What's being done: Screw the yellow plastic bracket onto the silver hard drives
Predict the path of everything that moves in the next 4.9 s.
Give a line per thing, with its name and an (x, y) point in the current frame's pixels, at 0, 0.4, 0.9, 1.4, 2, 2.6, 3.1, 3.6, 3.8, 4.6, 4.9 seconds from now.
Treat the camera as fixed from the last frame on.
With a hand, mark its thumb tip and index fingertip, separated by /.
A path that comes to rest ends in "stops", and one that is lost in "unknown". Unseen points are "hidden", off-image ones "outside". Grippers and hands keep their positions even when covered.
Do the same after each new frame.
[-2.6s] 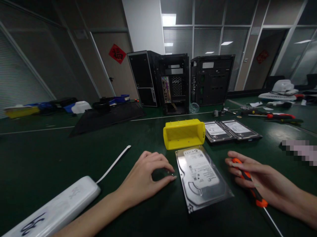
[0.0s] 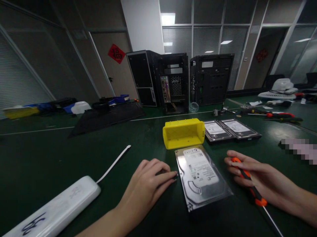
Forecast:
small metal screw: (177, 174) (178, 173) (177, 168) (181, 173) stops
left hand: (171, 178)/(178, 174) (172, 175)/(179, 173) (173, 171)/(177, 169) (174, 175)/(181, 173) (177, 176)/(181, 175) (174, 179)/(184, 174) (174, 179)/(184, 173) (173, 179)/(183, 174) stops

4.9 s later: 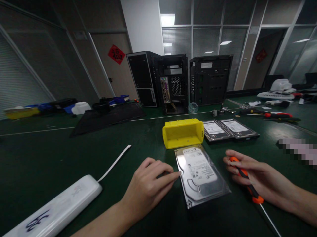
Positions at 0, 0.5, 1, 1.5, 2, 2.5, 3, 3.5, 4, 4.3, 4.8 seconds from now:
small metal screw: (181, 173) (179, 172) (175, 172) (176, 172) (184, 167) (183, 167) (163, 170) (158, 178) (169, 177) (182, 171) (181, 171)
left hand: (172, 180)/(182, 175) (173, 178)/(180, 171) (168, 175)/(176, 172) (171, 175)/(178, 173) (180, 169)/(185, 165) (179, 169)/(185, 166) (159, 170)/(164, 169) (155, 179)/(159, 178) (164, 176)/(170, 176) (177, 171)/(183, 172) (173, 172)/(182, 172)

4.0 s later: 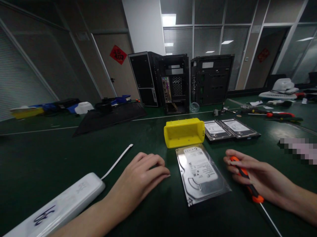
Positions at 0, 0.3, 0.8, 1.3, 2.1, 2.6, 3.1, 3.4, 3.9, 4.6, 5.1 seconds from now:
orange and black screwdriver: (252, 190) (252, 189) (252, 189) (252, 189) (252, 188) (252, 188) (223, 145) (193, 138) (186, 141) (183, 142) (177, 147)
small metal screw: (170, 174) (182, 169) (182, 169) (182, 168) (183, 167) (181, 167) (182, 171) (182, 171) (182, 171) (182, 171) hidden
left hand: (165, 174)/(171, 174) (178, 170)/(184, 170) (174, 170)/(182, 170) (177, 173)/(183, 171) (174, 174)/(184, 170) (173, 172)/(181, 168) (181, 173)/(179, 177) (181, 170)/(179, 178) stops
right hand: (235, 164)/(228, 153) (235, 164)/(229, 152) (236, 164)/(229, 152) (236, 163)/(228, 153) (236, 163)/(228, 152) (236, 164)/(228, 152) (224, 129)/(217, 110) (194, 124)/(188, 105) (187, 127)/(178, 111) (183, 130)/(173, 114) (174, 136)/(163, 126)

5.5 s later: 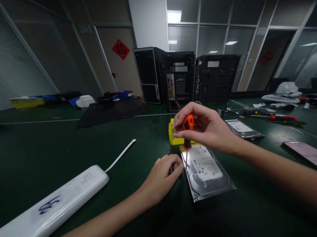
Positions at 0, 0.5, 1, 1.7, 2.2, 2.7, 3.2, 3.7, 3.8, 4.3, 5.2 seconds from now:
left hand: (184, 164)/(183, 170) (186, 172)/(185, 165) stops
right hand: (180, 139)/(179, 126) (185, 132)/(177, 117) (186, 135)/(187, 124) (186, 114)/(177, 115) (182, 121)/(184, 117) (186, 115)/(178, 119) (184, 114)/(175, 116) (182, 118)/(182, 118) (181, 120)/(181, 118) (183, 114)/(176, 121) (180, 117)/(174, 117)

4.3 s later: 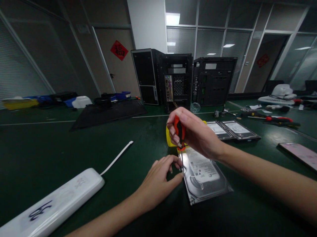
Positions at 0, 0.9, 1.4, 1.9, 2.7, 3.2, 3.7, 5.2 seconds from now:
orange and black screwdriver: (181, 142) (183, 139) (185, 140) (187, 137) (186, 137) (188, 139) (186, 138) (187, 136)
right hand: (180, 117)/(173, 124) (176, 120)/(170, 119) (181, 114)/(173, 118) (187, 108)/(172, 113) (188, 108)/(174, 118) (182, 117)/(181, 120) (187, 109)/(174, 120) (184, 114)/(182, 116)

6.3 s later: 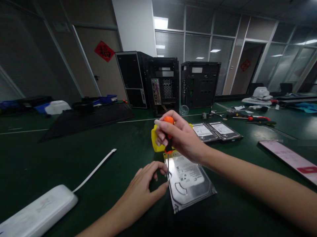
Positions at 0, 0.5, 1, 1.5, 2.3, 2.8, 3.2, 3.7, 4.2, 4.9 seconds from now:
right hand: (161, 126)/(163, 124) (165, 121)/(154, 127) (166, 119)/(156, 123) (166, 118)/(162, 123) (166, 120)/(159, 124) (168, 118)/(158, 121) (165, 120)/(160, 125) (165, 122)/(155, 123) (167, 120)/(159, 126) (171, 118)/(160, 124)

